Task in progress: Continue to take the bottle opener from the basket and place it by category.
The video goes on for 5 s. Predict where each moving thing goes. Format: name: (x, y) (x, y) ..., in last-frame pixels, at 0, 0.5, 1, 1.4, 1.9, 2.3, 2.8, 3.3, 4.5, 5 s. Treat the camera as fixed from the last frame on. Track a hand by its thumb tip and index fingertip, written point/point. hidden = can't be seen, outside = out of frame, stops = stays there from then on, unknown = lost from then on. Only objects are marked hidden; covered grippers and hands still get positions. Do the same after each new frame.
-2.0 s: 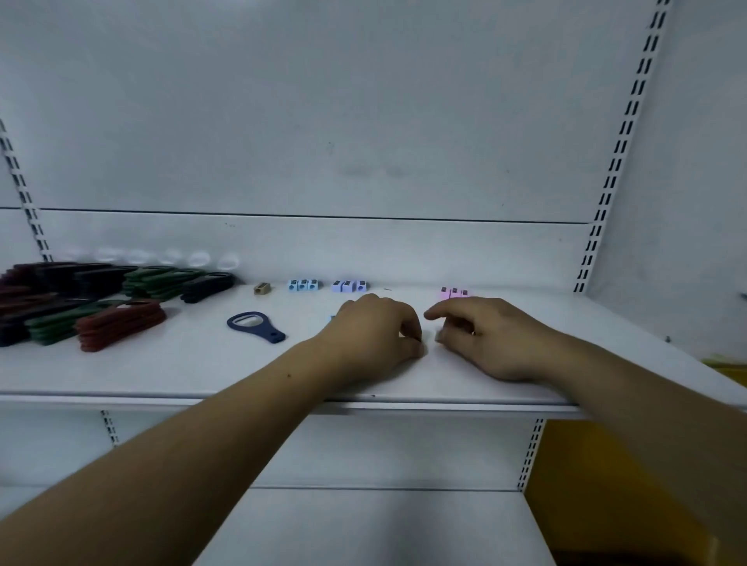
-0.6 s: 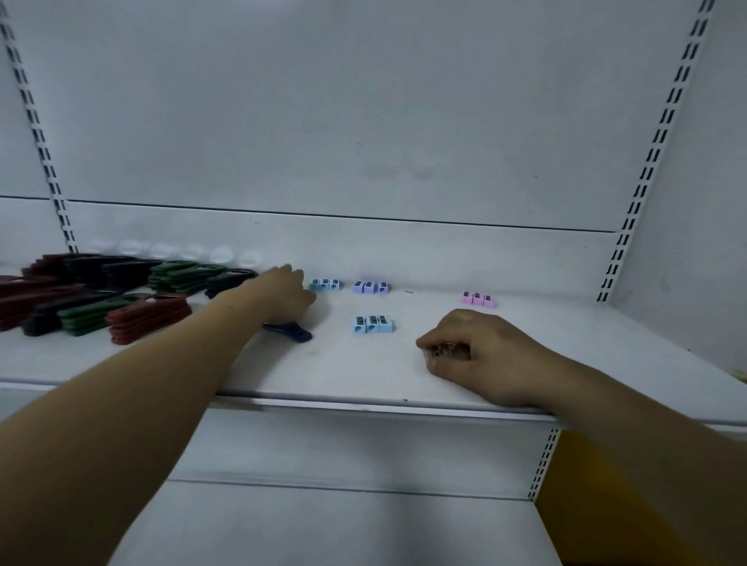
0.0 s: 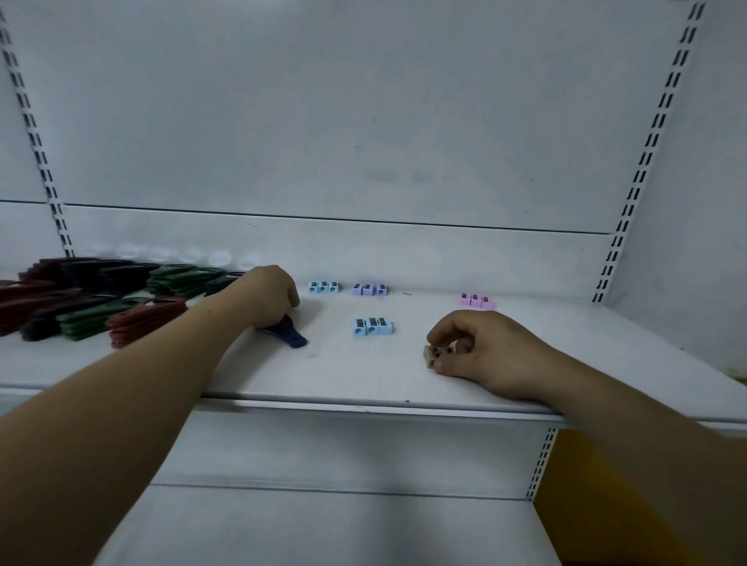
tan pencil sharpener: hidden (414, 358) (402, 367) (402, 367) (402, 367) (402, 367) (402, 367) (414, 354) (501, 303) (501, 297)
pair of tan pencil sharpeners: (439, 355) (429, 357) (427, 363) (427, 363) (427, 363) (427, 363) (427, 363) (429, 348) hidden (515, 295)
three light blue pencil sharpeners: (372, 327) (379, 327) (384, 327) (410, 325) (437, 306) (432, 300) (423, 295) stops
left hand: (281, 299)/(295, 300) (420, 363)/(421, 339) (388, 333)/(398, 316) (413, 325)/(414, 317) (435, 304)/(437, 298) (426, 299)/(434, 292) (396, 284)/(399, 273) (324, 335)/(326, 333) (452, 337)/(440, 341) (443, 337)/(441, 341)
right hand: (428, 362)/(426, 343) (412, 370)/(416, 339) (467, 314)/(466, 282) (468, 305)/(456, 287) (461, 298)/(457, 295) (464, 298)/(458, 295) (436, 299)/(430, 286) (409, 362)/(397, 348) (503, 303)/(496, 298) (499, 304)/(494, 287)

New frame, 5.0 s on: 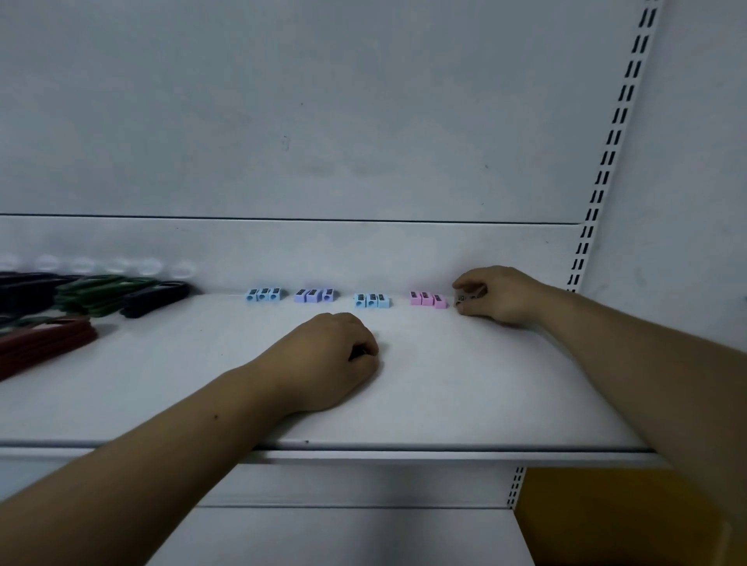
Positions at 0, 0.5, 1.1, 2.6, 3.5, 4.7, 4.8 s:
left hand: (376, 352)/(378, 355) (377, 352)/(378, 355) (365, 352)/(366, 357) outside outside outside outside
right hand: (457, 306)/(453, 287) (459, 306)/(457, 283) (454, 297)/(453, 278) outside outside outside outside

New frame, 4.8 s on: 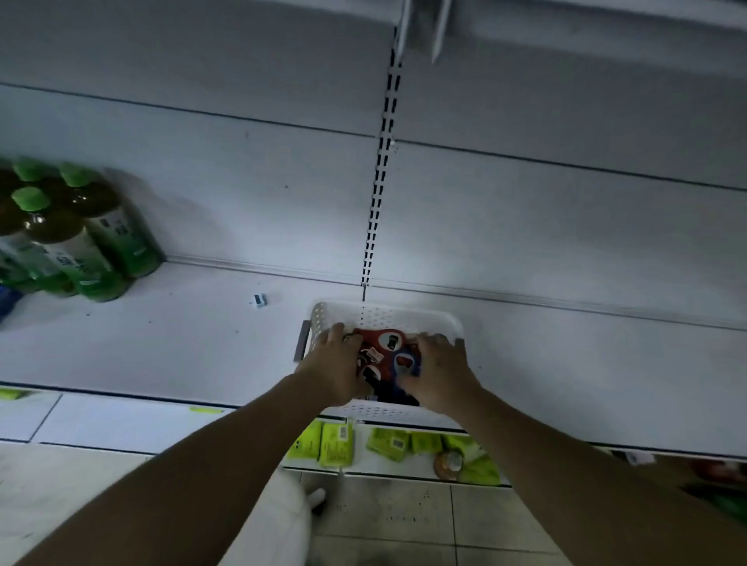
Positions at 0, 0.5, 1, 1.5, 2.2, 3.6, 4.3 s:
bunch of mixed-colour bottle openers: (385, 359) (378, 357) (376, 363) (382, 359) (390, 346) (385, 319) (458, 332)
left hand: (372, 386)/(358, 332) (372, 393)/(350, 328) (374, 396)/(363, 333) (383, 380)/(375, 340) (386, 360)/(383, 337) (387, 319)/(384, 302) (455, 321)/(453, 292)
right hand: (395, 376)/(414, 334) (374, 392)/(403, 328) (371, 397)/(386, 335) (392, 379)/(393, 337) (400, 361)/(400, 325) (401, 321)/(405, 288) (474, 333)/(494, 279)

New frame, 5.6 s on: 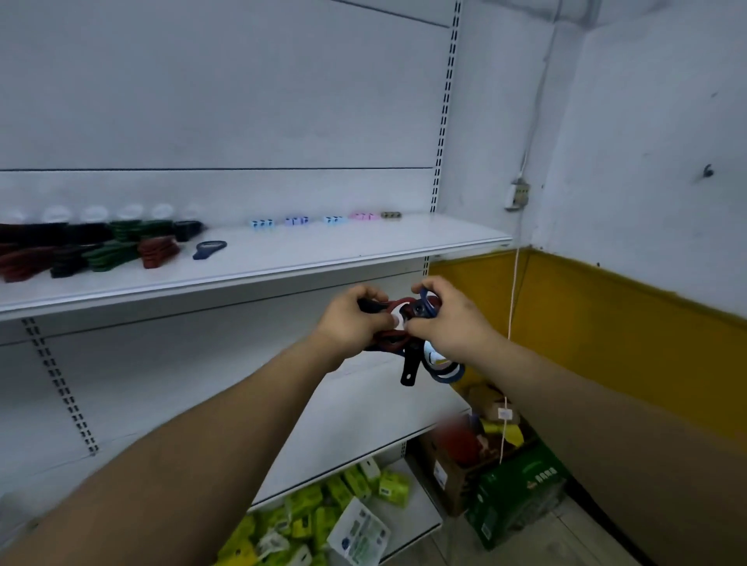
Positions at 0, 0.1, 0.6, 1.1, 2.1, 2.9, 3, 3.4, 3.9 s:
bunch of mixed-colour bottle openers: (409, 333) (411, 300) (373, 187) (434, 188) (463, 197) (461, 200) (461, 200) (457, 196) (451, 186)
red bottle opener: hidden hidden hidden hidden hidden (406, 227) (406, 227) (405, 227) (413, 211)
left hand: (396, 320)/(387, 303) (399, 292)/(391, 277) (378, 200)/(368, 190) (393, 207)/(380, 202) (405, 215)/(386, 214) (378, 215)/(387, 214) (381, 216)/(387, 213) (379, 208)/(382, 207) (405, 206)/(401, 206)
right hand: (406, 320)/(411, 289) (408, 295)/(413, 266) (382, 203)/(384, 177) (397, 210)/(390, 195) (409, 220)/(399, 212) (418, 206)/(409, 211) (420, 204)/(408, 202) (406, 213)/(395, 201) (406, 207)/(399, 196)

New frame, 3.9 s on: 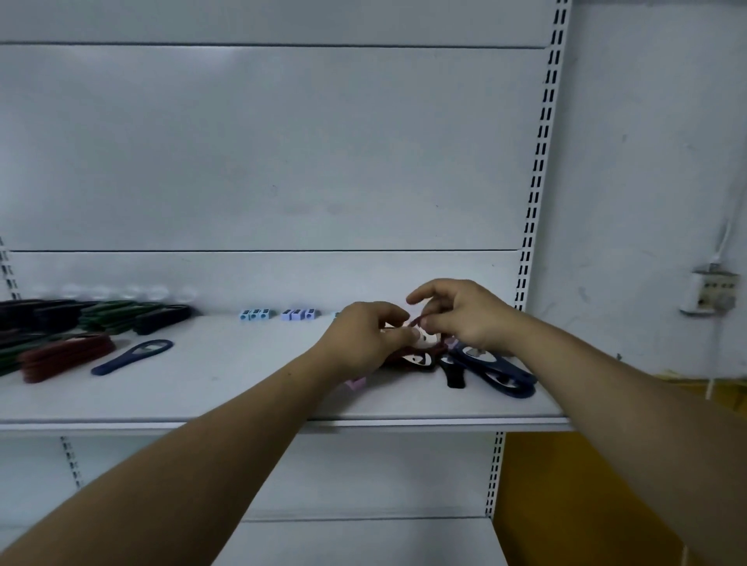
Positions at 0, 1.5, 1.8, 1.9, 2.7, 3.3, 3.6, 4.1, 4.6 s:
red bottle opener: (399, 335) (343, 307) (338, 309) (334, 311) (343, 312) (355, 313) (359, 319) (359, 323) (335, 305)
red bottle opener: (425, 334) (380, 335) (376, 341) (375, 342) (376, 289) (359, 306) (358, 308) (360, 316) (335, 300)
red bottle opener: hidden hidden hidden hidden hidden (434, 352) (422, 356) (410, 317) (336, 295)
left hand: (413, 324)/(413, 320) (324, 309)/(337, 295) (318, 308)/(335, 297) (314, 310)/(331, 301) (345, 296)/(346, 298) (345, 309)/(352, 296) (340, 314)/(355, 300) (342, 317)/(361, 307) (321, 307)/(328, 288)
right hand: (421, 324)/(407, 305) (382, 333)/(376, 314) (390, 340)/(374, 331) (390, 342)/(369, 326) (375, 293)/(375, 278) (394, 297)/(394, 303) (429, 349)/(418, 344) (422, 302)/(417, 295) (411, 327)/(398, 325)

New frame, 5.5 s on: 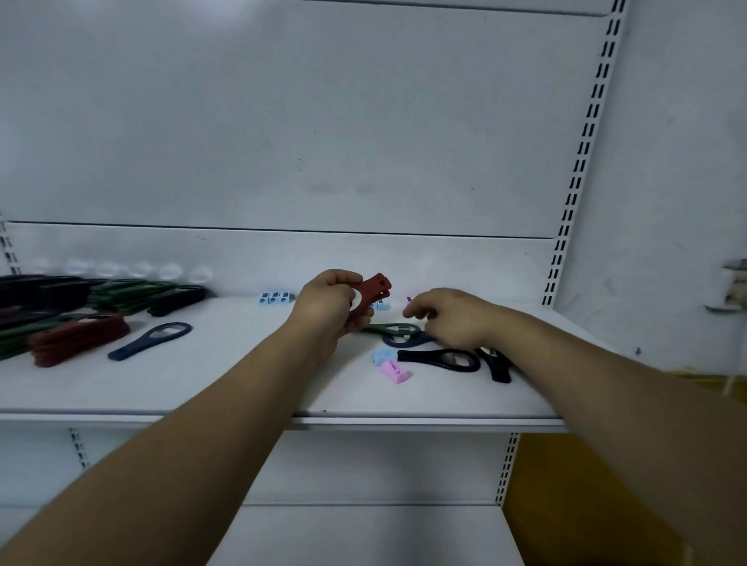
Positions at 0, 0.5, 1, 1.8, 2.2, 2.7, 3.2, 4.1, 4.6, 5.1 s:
red bottle opener: (365, 298) (395, 313) (396, 311) (293, 313) (56, 309) (89, 320) (84, 314) (38, 305) (28, 309) (6, 323)
red bottle opener: (368, 293) (398, 308) (399, 305) (296, 309) (54, 302) (92, 316) (87, 309) (41, 300) (31, 303) (11, 315)
red bottle opener: (368, 288) (400, 304) (400, 302) (294, 306) (42, 297) (80, 316) (88, 324) (80, 331) stops
left hand: (346, 302)/(360, 282) (377, 307)/(390, 293) (375, 301)/(386, 287) (279, 293)/(286, 290) (51, 277)/(45, 263) (93, 297)/(109, 281) (94, 294)/(107, 276) (42, 281)/(57, 270) (31, 285)/(46, 272) (12, 293)/(30, 282)
right hand: (429, 321)/(401, 316) (438, 355)/(439, 342) (480, 276)/(467, 265) (282, 328)/(295, 322) (122, 368)/(199, 336) (116, 366)/(187, 319) (98, 360)/(121, 311) (96, 330)/(84, 316) stops

